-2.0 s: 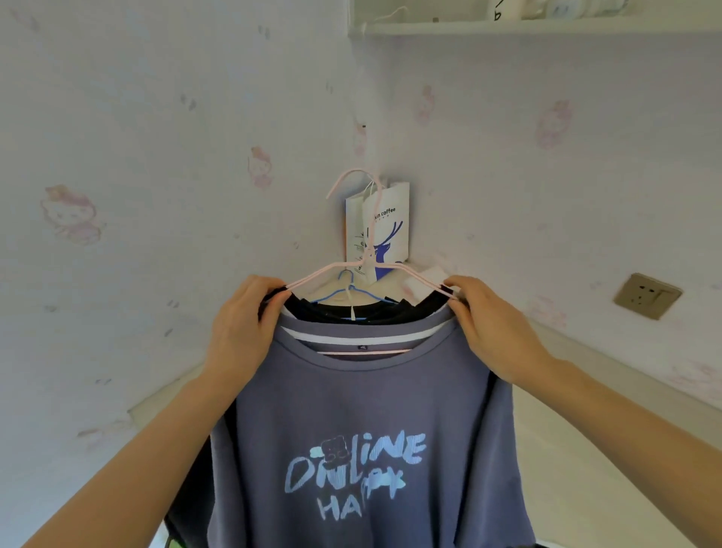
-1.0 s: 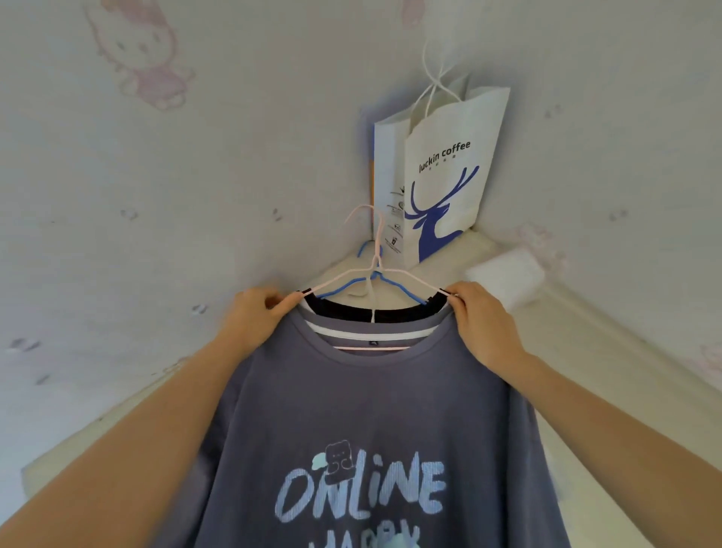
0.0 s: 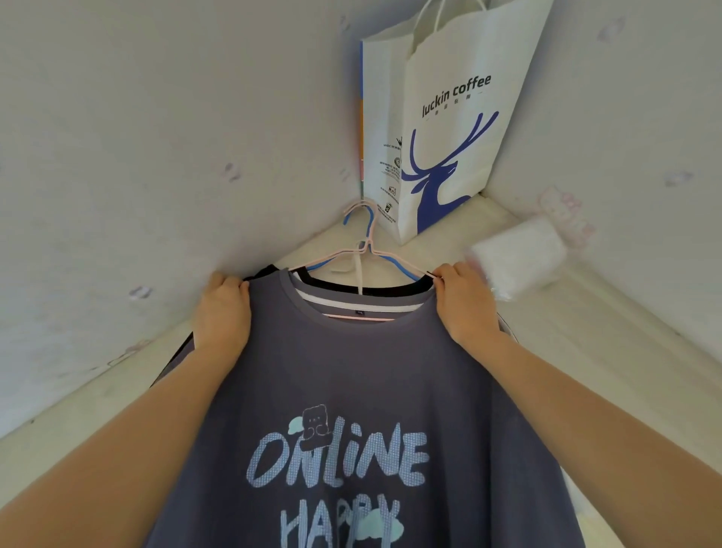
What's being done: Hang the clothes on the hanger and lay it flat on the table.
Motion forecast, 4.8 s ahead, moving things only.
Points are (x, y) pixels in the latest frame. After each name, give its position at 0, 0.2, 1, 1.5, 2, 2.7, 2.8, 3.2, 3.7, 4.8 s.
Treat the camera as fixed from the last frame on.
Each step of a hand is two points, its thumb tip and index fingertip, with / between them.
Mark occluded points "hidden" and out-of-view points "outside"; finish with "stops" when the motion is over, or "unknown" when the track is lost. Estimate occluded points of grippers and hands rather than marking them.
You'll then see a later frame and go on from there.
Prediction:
gray-purple printed T-shirt on pink hanger: (344, 458) (344, 464) (351, 486) (351, 486) (351, 486) (351, 486) (351, 486) (351, 486) hidden hidden
left hand: (237, 284)/(233, 298) (247, 297)/(242, 281) (315, 436)/(308, 395) outside outside unknown
right hand: (441, 276)/(439, 278) (444, 281)/(440, 280) (426, 432)/(436, 390) outside outside unknown

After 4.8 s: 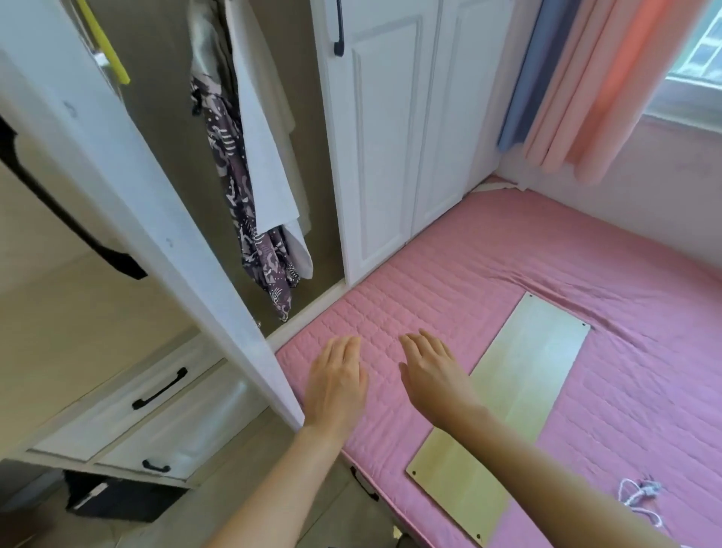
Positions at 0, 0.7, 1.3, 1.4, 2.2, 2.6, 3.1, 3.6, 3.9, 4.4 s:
camouflage jacket with gray lining on pink hanger: (235, 181) (235, 181) (235, 181) (235, 181) (248, 134) (253, 121) (252, 106) (257, 115) (274, 142) (333, 183)
white shirt on lavender hanger: (269, 136) (269, 136) (269, 136) (269, 136) (284, 141) (294, 121) (287, 107) (295, 108) (314, 139) (379, 179)
left hand: (362, 365)/(355, 339) (301, 185)/(284, 170) (213, 67)/(191, 40) (210, 59)/(190, 32) (211, 30)/(208, 35) outside/(212, 0) outside outside (240, 26)/(245, 13) (286, 4)/outside
right hand: (405, 370)/(408, 345) (351, 205)/(347, 181) (268, 73)/(265, 53) (259, 60)/(255, 36) (263, 45)/(262, 25) (249, 11)/(248, 1) outside outside (270, 26)/(264, 27) (329, 13)/(316, 7)

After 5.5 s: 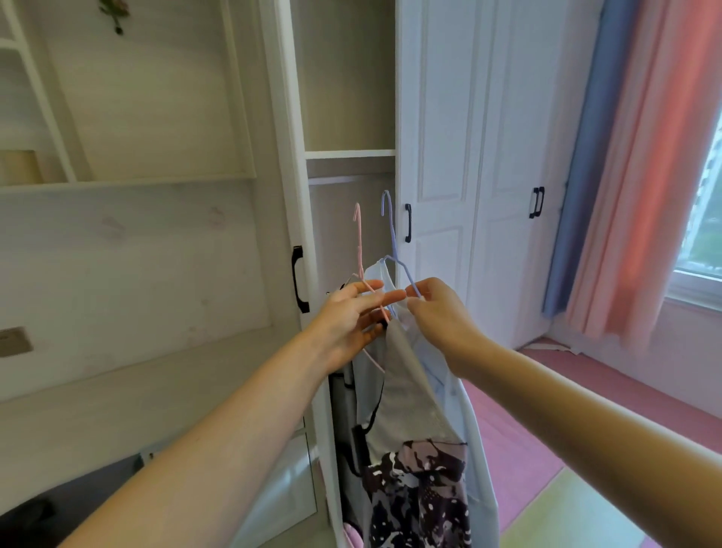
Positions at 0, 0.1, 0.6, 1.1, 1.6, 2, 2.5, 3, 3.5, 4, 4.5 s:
camouflage jacket with gray lining on pink hanger: (406, 463) (406, 491) outside outside outside outside outside outside outside outside outside
white shirt on lavender hanger: (468, 446) (474, 490) outside outside hidden hidden outside outside outside outside outside
left hand: (384, 294)/(387, 286) (381, 309)/(383, 301) (375, 359)/(362, 356) (277, 418)/(269, 397) outside/(6, 467) outside unknown
right hand: (410, 291)/(403, 289) (407, 308)/(401, 305) (409, 377)/(405, 376) (370, 423)/(337, 413) outside outside unknown

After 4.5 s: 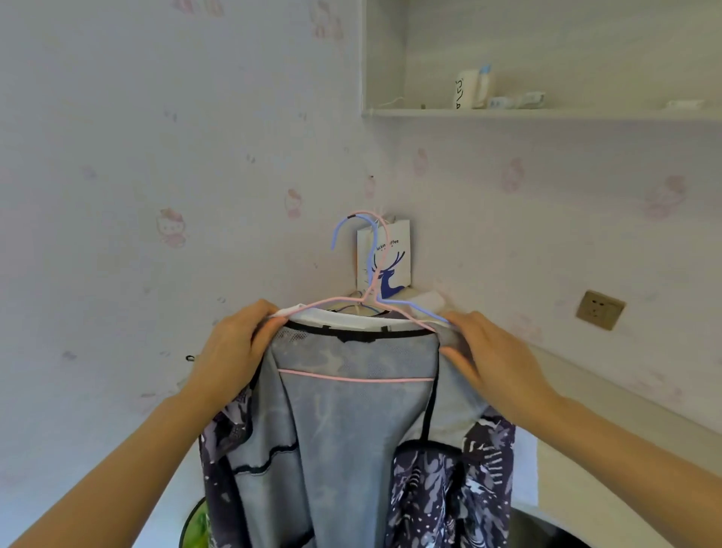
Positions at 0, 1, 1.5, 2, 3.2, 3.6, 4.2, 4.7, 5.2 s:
camouflage jacket with gray lining on pink hanger: (361, 463) (352, 344) (358, 387) (356, 391) (347, 411) stops
white shirt on lavender hanger: (525, 469) (332, 244) (269, 353) (342, 299) (261, 356) (261, 356) (261, 356) (261, 356) hidden
left hand: (280, 317)/(280, 327) (312, 239)/(313, 247) (311, 301)/(311, 304) (305, 298)/(307, 297) (335, 315)/(327, 312) (345, 332)/(335, 329) (336, 399)/(338, 397) (346, 445)/(353, 438) (413, 547)/(428, 527)
right hand: (441, 347)/(443, 319) (400, 243)/(402, 247) (397, 293)/(400, 294) (391, 291)/(393, 294) (390, 316)/(393, 308) (381, 337)/(387, 326) (370, 399)/(384, 391) (371, 497)/(390, 464) outside

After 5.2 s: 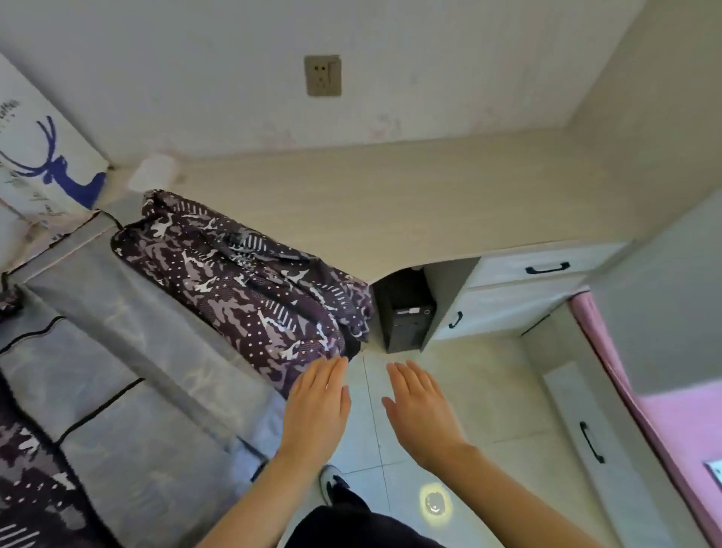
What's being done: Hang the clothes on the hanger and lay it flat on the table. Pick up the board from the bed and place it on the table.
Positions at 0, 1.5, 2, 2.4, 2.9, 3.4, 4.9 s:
left hand: (343, 390)/(341, 366) outside outside outside outside outside outside
right hand: (384, 404)/(393, 370) outside outside outside outside outside outside

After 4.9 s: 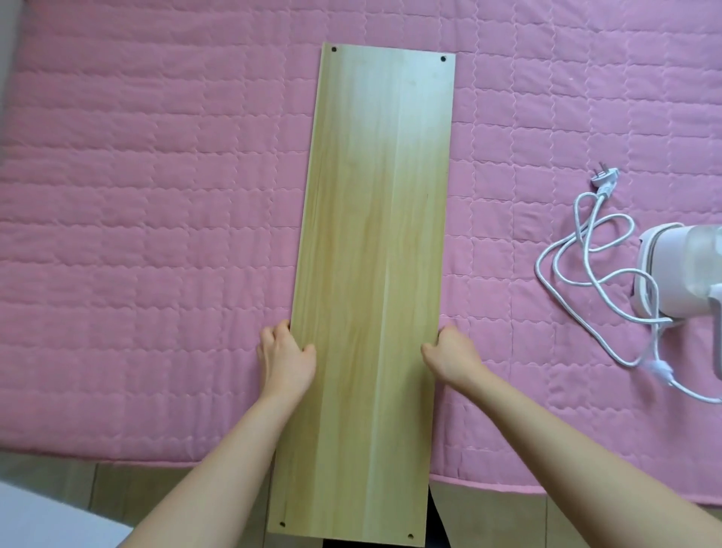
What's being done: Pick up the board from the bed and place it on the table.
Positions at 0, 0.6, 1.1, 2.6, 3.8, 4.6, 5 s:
long light wooden board: (370, 288) (372, 295) (365, 332) (417, 295) outside hidden hidden
left hand: (305, 347)/(285, 325) (319, 275)/(296, 258) (301, 327)/(298, 305) (377, 450)/(372, 438) unknown
right hand: (432, 347)/(434, 349) (417, 286)/(436, 272) (411, 342)/(429, 324) (399, 358)/(392, 371) unknown

